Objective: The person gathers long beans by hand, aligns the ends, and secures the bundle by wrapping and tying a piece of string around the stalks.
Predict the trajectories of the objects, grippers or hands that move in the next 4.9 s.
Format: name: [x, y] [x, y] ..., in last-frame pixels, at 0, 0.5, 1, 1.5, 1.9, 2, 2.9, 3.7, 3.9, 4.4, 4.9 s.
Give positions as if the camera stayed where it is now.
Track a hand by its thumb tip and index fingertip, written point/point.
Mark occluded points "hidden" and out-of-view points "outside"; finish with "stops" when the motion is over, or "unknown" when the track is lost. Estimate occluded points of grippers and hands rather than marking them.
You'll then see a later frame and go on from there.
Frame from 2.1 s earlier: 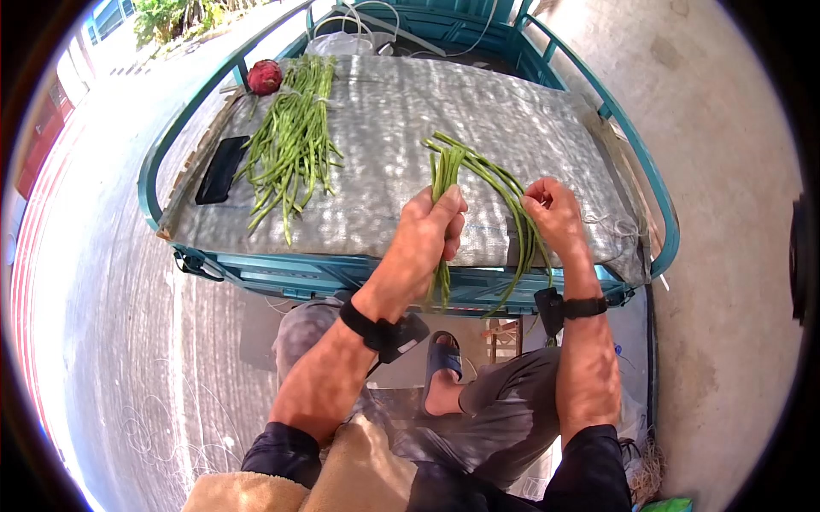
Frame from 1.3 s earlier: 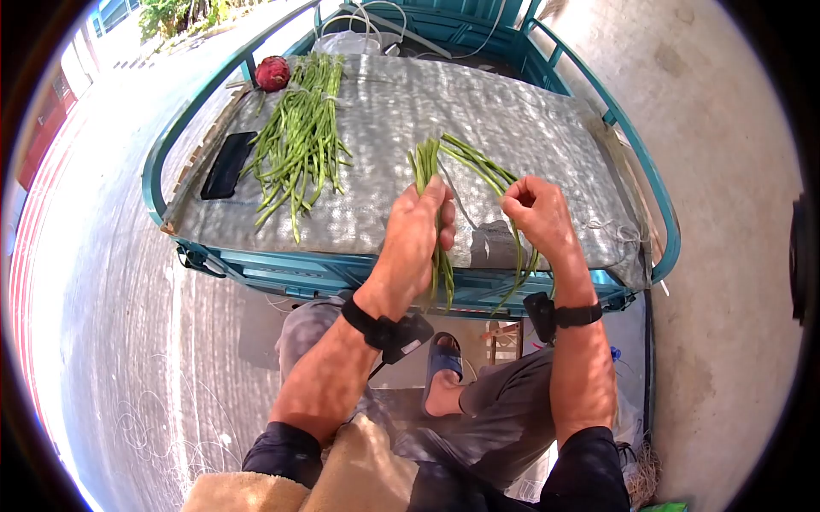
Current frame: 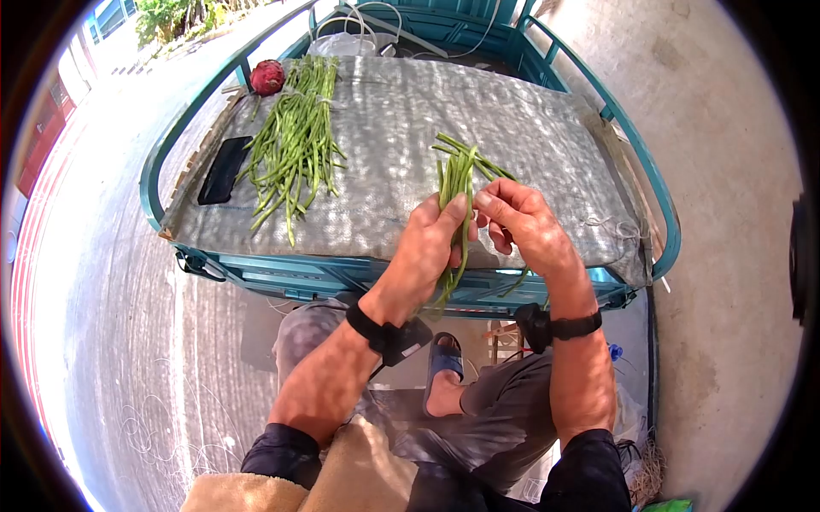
bunch of green long beans: [452, 220] [449, 224] [431, 216] [430, 216] [435, 220] [435, 220] [442, 224] [441, 227] [440, 227] [446, 227] [452, 230]
single green long bean: [469, 218] [477, 213] [458, 216] [452, 216] [446, 225] [447, 225] hidden hidden hidden hidden hidden
left hand: [465, 193]/[473, 213] [461, 194]/[473, 215] [434, 183]/[446, 200] [430, 182]/[444, 201] [431, 187]/[448, 206] [432, 187]/[450, 207] [454, 199]/[460, 213] [450, 203]/[457, 214] [451, 204]/[458, 214] [453, 205]/[462, 215] [461, 205]/[469, 218]
right hand: [482, 196]/[481, 212] [483, 193]/[484, 204] [459, 215]/[468, 226] [455, 224]/[465, 227] [454, 236]/[459, 233] [455, 236]/[461, 233] [457, 243]/[462, 237] [454, 247]/[460, 240] [454, 247]/[460, 241] [464, 242]/[470, 240] [474, 221]/[481, 221]

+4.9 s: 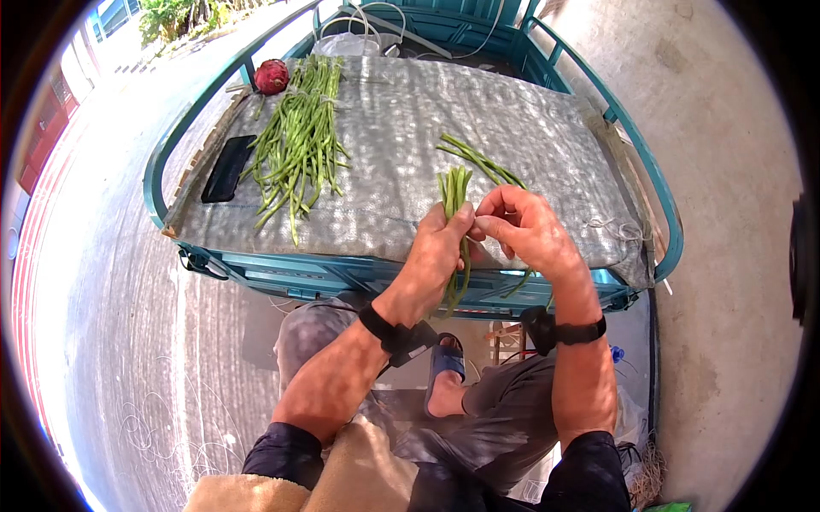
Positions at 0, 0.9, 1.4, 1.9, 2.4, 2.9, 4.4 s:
bunch of green long beans: [457, 230] [493, 239] [492, 239] [495, 238] [506, 239] [508, 240] [491, 222]
left hand: [467, 205]/[474, 219] [509, 246]/[508, 250] [507, 250]/[513, 245] [518, 243]/[514, 228] [516, 245]/[513, 260] [522, 242]/[517, 260] [512, 213]/[514, 226]
right hand: [479, 221]/[486, 222] [491, 202]/[467, 224] [491, 195]/[487, 238] [498, 194]/[493, 236] [508, 201]/[502, 244] [511, 205]/[499, 245] [533, 170]/[515, 177]

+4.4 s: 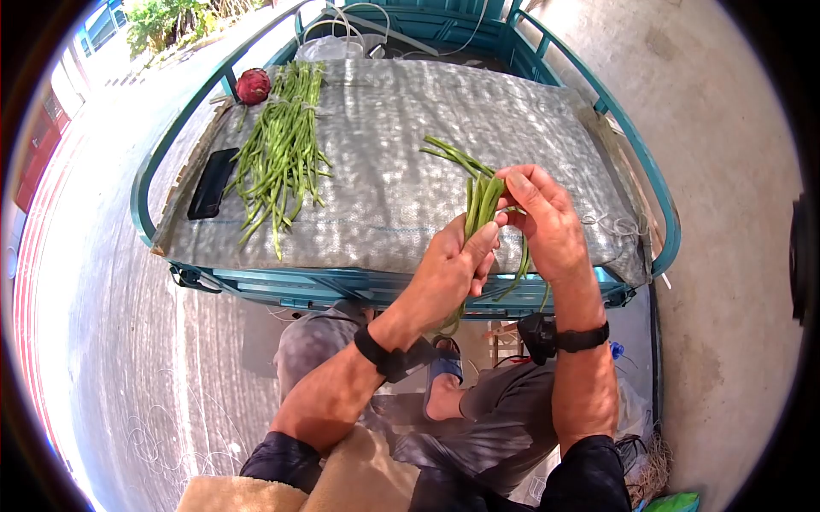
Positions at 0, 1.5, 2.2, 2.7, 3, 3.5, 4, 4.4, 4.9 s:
bunch of green long beans: [474, 230] [470, 235] [467, 234] [464, 234] [461, 234] [456, 237] stops
left hand: [495, 220]/[499, 232] [495, 232]/[495, 241] [491, 230]/[483, 231] [490, 230]/[475, 227] [484, 232]/[471, 228] [480, 235]/[466, 235] [476, 239]/[469, 235] stops
right hand: [517, 174]/[499, 181] [487, 196]/[490, 201] [480, 201]/[488, 202] [480, 202]/[485, 201] [477, 204]/[482, 204] [469, 206]/[475, 206] [468, 208]/[473, 210] [467, 212]/[474, 209] [466, 216]/[473, 211]

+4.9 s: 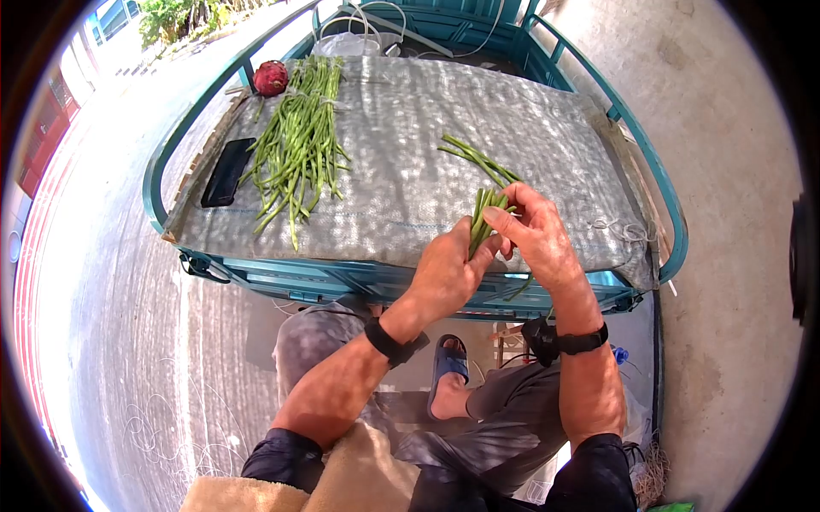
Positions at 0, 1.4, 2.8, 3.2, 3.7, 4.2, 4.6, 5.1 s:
bunch of green long beans: [478, 238] [477, 247] [478, 253] stops
left hand: [493, 242]/[486, 229] [489, 251]/[484, 248] [482, 264]/[474, 258] [479, 266]/[474, 258] [479, 266]/[475, 257] [479, 267]/[474, 257] [487, 268]/[474, 255] [486, 269]/[474, 254]
right hand: [487, 213]/[493, 209] [480, 223]/[493, 226] [477, 230]/[490, 229] [477, 232]/[491, 229] [477, 238]/[490, 229] [477, 240]/[489, 231] [483, 242]/[480, 229] [479, 237]/[480, 232]

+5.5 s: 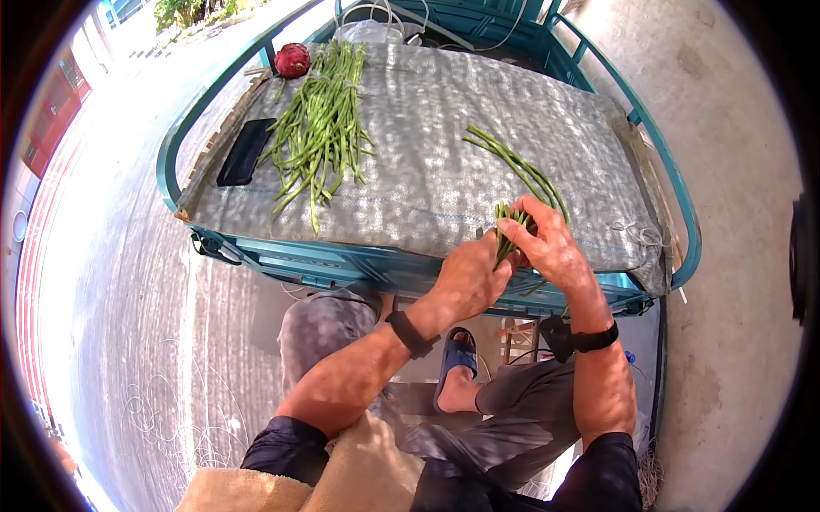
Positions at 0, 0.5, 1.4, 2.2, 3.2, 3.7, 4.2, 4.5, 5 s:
bunch of green long beans: [504, 248] [502, 249] [503, 250] [506, 252] [509, 249] [509, 237] [512, 228] [517, 225] [529, 230]
left hand: [501, 262]/[497, 251] [508, 261]/[496, 251] [501, 265]/[499, 250] [506, 268]/[499, 253] [505, 265]/[503, 252] [512, 249]/[515, 243] [538, 224]/[540, 230] [547, 222]/[546, 236] [556, 229]/[558, 249]
right hand: [504, 230]/[506, 226] [502, 227]/[514, 226] [502, 236]/[507, 229] [507, 245]/[502, 232] [506, 226]/[516, 230] [511, 221]/[521, 216] [543, 202]/[528, 180] [555, 194]/[529, 170] [564, 220]/[537, 188]

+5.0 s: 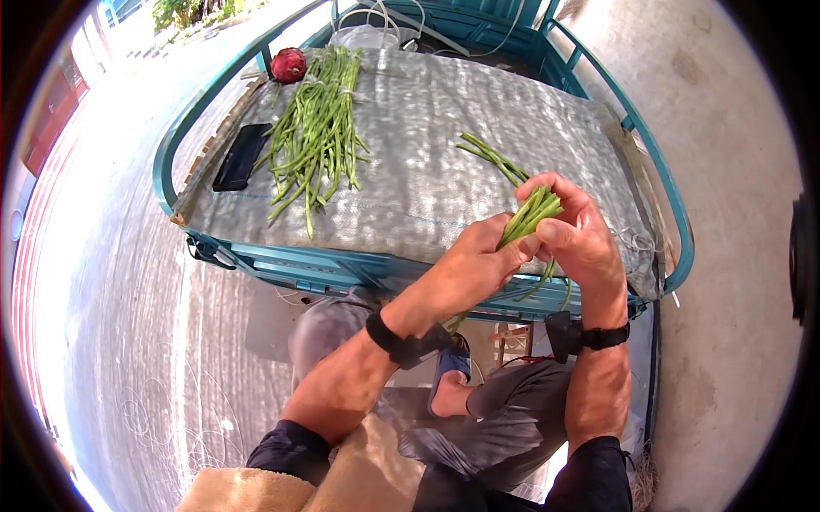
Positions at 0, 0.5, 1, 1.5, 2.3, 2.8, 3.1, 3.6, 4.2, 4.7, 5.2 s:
bunch of green long beans: [512, 236] [522, 241] [530, 238] [457, 209] [448, 208] [440, 209] [444, 213] [457, 228] [434, 215] [454, 206] [499, 220]
single green long bean: hidden hidden hidden [540, 210] [538, 210] [532, 211] [531, 214] [530, 213] [463, 227] [466, 199] [523, 210]
left hand: [540, 234]/[542, 254] [541, 241]/[542, 248] [552, 235]/[549, 253] [465, 167]/[476, 197] [450, 164]/[465, 191] [440, 162]/[454, 188] [440, 162]/[457, 190] [454, 183]/[467, 203] [425, 167]/[447, 185] [455, 164]/[472, 191] [516, 208]/[518, 225]
right hand: [547, 225]/[521, 194] [553, 206]/[536, 203] [566, 195]/[545, 203] [582, 187]/[577, 192] [540, 217]/[548, 211] [536, 213]/[538, 206] [531, 214]/[533, 209] [524, 206]/[530, 203] [498, 279]/[503, 268] [505, 256]/[501, 248] [532, 193]/[533, 200]

